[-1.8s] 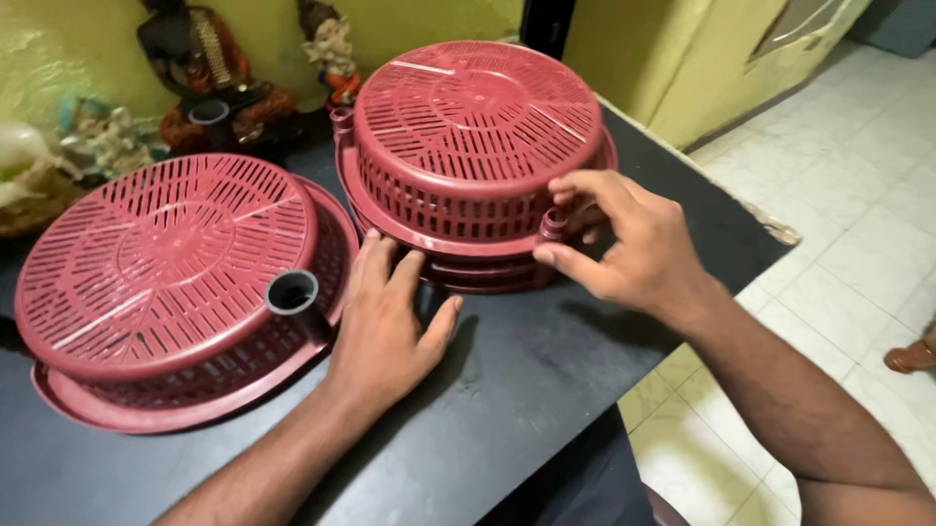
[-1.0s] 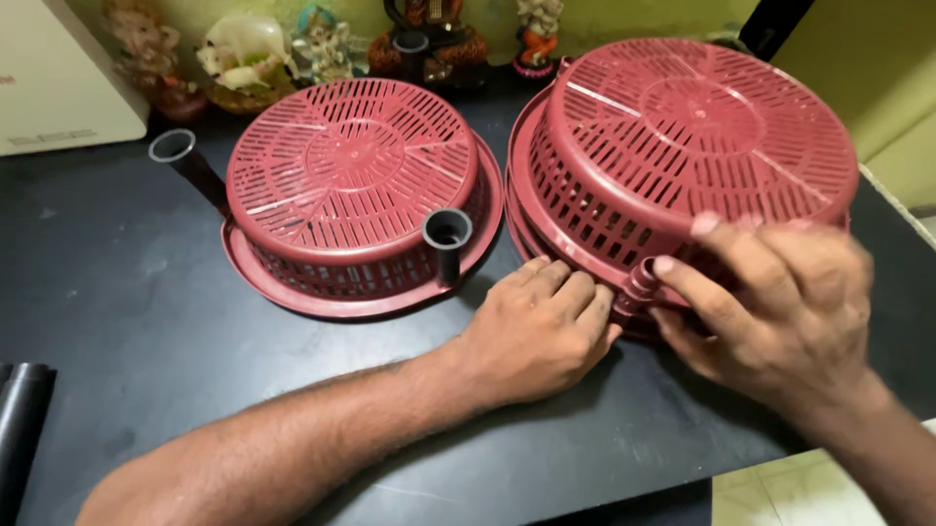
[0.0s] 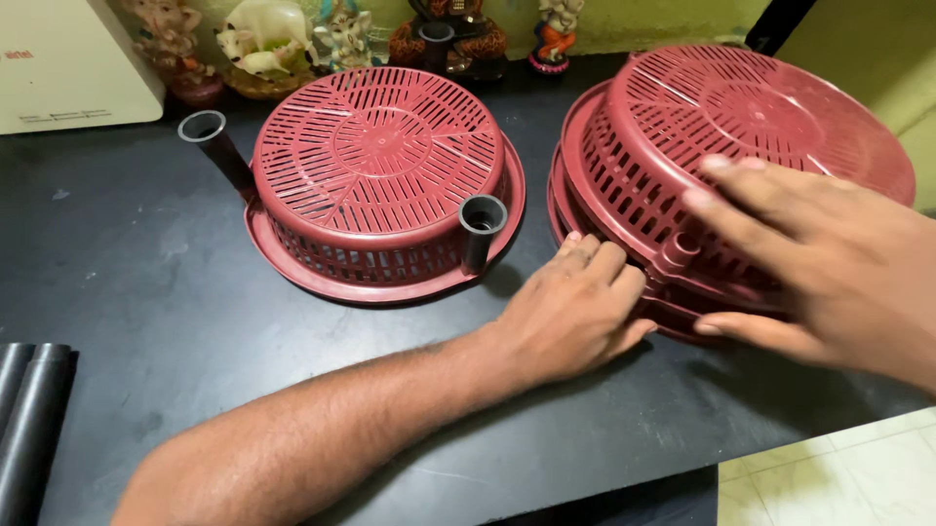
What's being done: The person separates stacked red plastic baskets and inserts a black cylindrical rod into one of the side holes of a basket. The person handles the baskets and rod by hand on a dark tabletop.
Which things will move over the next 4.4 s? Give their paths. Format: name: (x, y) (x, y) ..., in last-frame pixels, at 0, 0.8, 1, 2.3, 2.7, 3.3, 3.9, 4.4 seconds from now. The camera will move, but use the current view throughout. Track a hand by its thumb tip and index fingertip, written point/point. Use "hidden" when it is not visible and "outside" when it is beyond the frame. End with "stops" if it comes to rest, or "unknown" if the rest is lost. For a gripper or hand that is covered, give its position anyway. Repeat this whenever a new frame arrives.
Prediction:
red slotted plastic basket: (746, 161) (778, 164) (772, 159) (768, 166) (760, 164) (772, 189) (784, 181) (811, 117)
left hand: (647, 331)/(628, 283) (666, 302)/(661, 282) (658, 281)/(652, 265) (673, 371)/(687, 329) (660, 386)/(667, 341) (642, 325)/(643, 287) (656, 339)/(664, 320) (664, 372)/(653, 330)
right hand: (710, 321)/(700, 192) (740, 290)/(794, 199) (807, 312)/(834, 223) (778, 307)/(796, 173) (792, 295)/(801, 182) (808, 332)/(869, 215) (749, 315)/(810, 205) (814, 245)/(921, 92)

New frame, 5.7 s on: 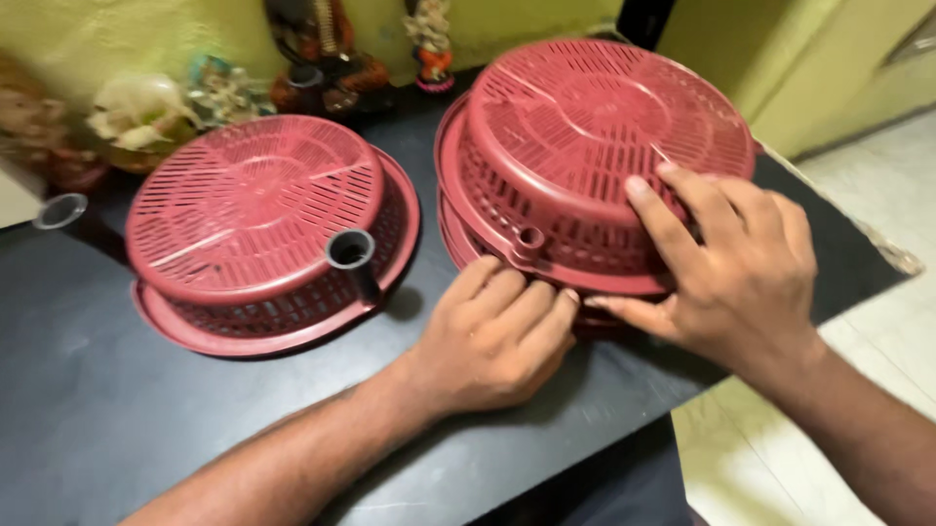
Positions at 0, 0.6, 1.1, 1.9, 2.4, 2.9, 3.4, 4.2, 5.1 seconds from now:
red basket with black legs: (268, 231) (268, 231) (268, 231) (268, 231) (268, 231) (268, 231) (268, 231) (248, 211) (232, 224)
red slotted plastic basket: (603, 158) (617, 117) (573, 131) (601, 138) (703, 67) (811, 51) (799, 77) (578, 59) outside
stack of red plastic baskets: (585, 304) (585, 304) (585, 304) (585, 304) (589, 191) (600, 163) (582, 97) hidden (561, 111)
left hand: (564, 331)/(568, 293) (561, 328)/(547, 314) (526, 308)/(487, 280) (557, 339)/(563, 289) (565, 326)/(584, 280) (555, 308)/(579, 254) (610, 198)/(593, 114) (344, 306)/(345, 247) (336, 318)/(353, 261)
right hand: (604, 293)/(646, 183) (669, 223)/(734, 92) (734, 201)/(740, 98) (645, 259)/(625, 188) (703, 175)/(718, 51) (830, 75)/(870, 29) (768, 81)/(757, 56) outside outside

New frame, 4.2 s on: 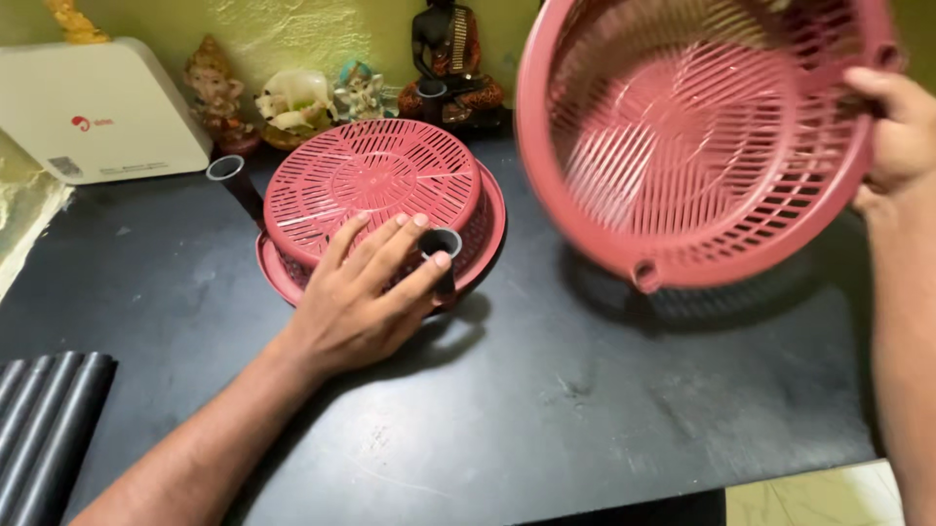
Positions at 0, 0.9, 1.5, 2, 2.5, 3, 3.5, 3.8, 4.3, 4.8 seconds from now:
red basket with black legs: (377, 207) (363, 214) (363, 217) (358, 219) (345, 238) (350, 248) (417, 245) (436, 249) (476, 257) (548, 303)
red slotted plastic basket: (702, 129) (790, 76) (723, 77) stops
left hand: (429, 303)/(443, 253) (420, 312)/(447, 266) (412, 332)/(432, 264) (402, 312)/(437, 274) (423, 331)/(416, 256) (431, 343)/(425, 284) (432, 383)/(413, 357) (440, 410)/(417, 401) (331, 437)/(251, 364) (235, 444)/(201, 326)
right hand: (848, 85)/(806, 66) outside/(881, 59) (906, 81)/(897, 70) (498, 345)/(473, 300) (495, 343)/(473, 268) (495, 349)/(469, 268) (540, 257)/(565, 163) (551, 263)/(573, 178) (567, 240)/(561, 192) (580, 265)/(575, 210)

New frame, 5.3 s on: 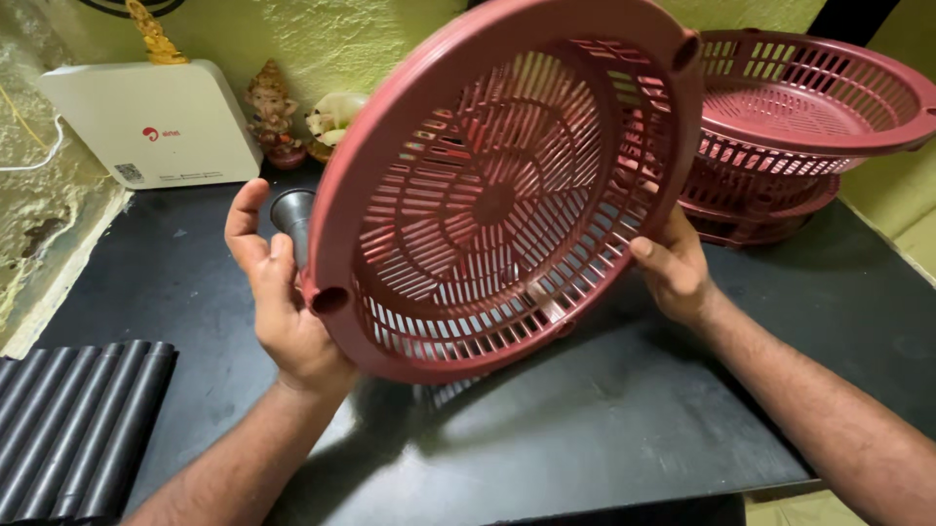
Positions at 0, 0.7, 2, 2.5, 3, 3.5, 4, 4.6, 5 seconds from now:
red basket with black legs: (500, 197) (498, 210) (514, 264) (511, 267) (511, 267) (507, 265) (494, 276) (479, 269) (476, 277)
left hand: (276, 240)/(260, 186) (324, 225)/(355, 222) (357, 254)/(343, 237) (359, 256)/(350, 241) (358, 254)/(350, 241) (354, 252)/(347, 234) (331, 239)/(332, 226) (322, 239)/(324, 232) (301, 226)/(296, 219)
right hand: (638, 245)/(627, 182) (706, 232)/(632, 181) (700, 205)/(675, 174) unknown

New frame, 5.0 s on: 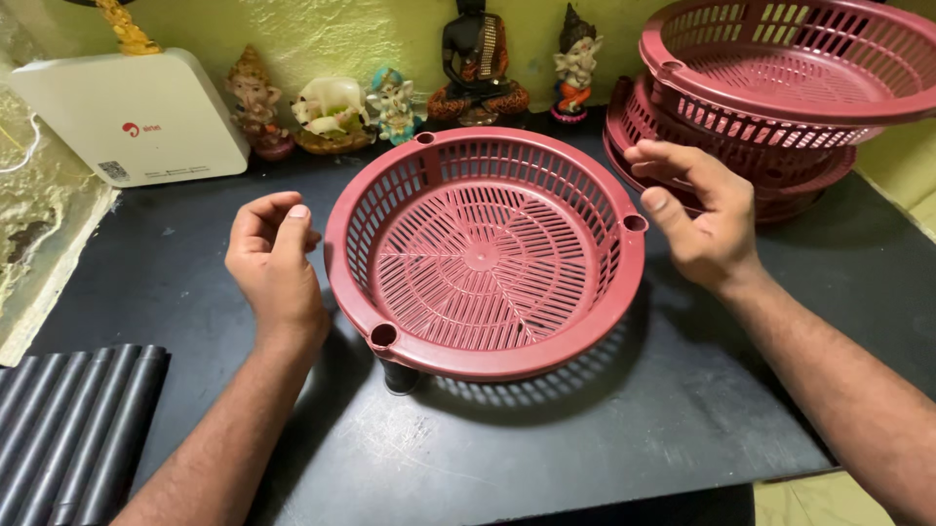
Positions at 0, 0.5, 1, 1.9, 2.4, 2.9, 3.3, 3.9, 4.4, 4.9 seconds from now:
black cylindrical rod: (126, 432) (126, 432) (126, 432) (126, 432) (126, 432) (126, 432) (126, 432) hidden hidden (291, 335)
left hand: (299, 209)/(295, 202) (304, 213)/(296, 202) (328, 232)/(317, 217) (353, 242)/(336, 224) (352, 240)/(340, 226) (345, 239)/(334, 227) (349, 261)/(339, 240) (173, 344)/(158, 336) (170, 370)/(170, 340) (322, 215)/(326, 183)
right hand: (646, 190)/(645, 145) (367, 288)/(327, 221) (406, 293)/(354, 229) (424, 288)/(352, 221) (416, 298)/(363, 233) (412, 294)/(356, 232) (395, 297)/(333, 232) (412, 280)/(359, 236) (418, 279)/(354, 209) (493, 236)/(422, 124)

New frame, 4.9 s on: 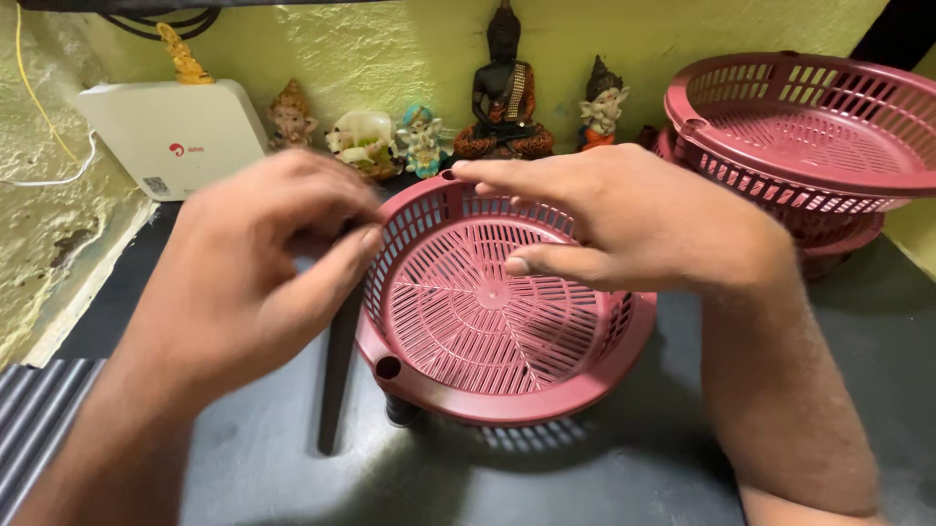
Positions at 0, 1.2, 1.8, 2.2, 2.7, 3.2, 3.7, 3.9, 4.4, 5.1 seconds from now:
black cylindrical rod: (339, 351) (628, 139) (515, 163) (526, 189) (525, 206) (527, 200) (536, 175) (541, 161) (543, 152) (539, 143)
left hand: (373, 242)/(378, 214) (499, 236)/(508, 171) (439, 152)/(430, 125) (453, 185)/(449, 155) (458, 263)/(475, 220) (442, 234)/(468, 190) (446, 183)/(448, 186) (443, 168)/(448, 178) (443, 151)/(444, 159) (432, 143)/(434, 147)
right hand: (524, 271)/(465, 165) (580, 198)/(551, 103) (562, 196)/(543, 130) (546, 218)/(538, 155) (540, 225)/(527, 170) (569, 214)/(544, 156) (580, 179)/(568, 136) (585, 162)/(572, 122) (583, 157)/(586, 126) (571, 146)/(583, 114)

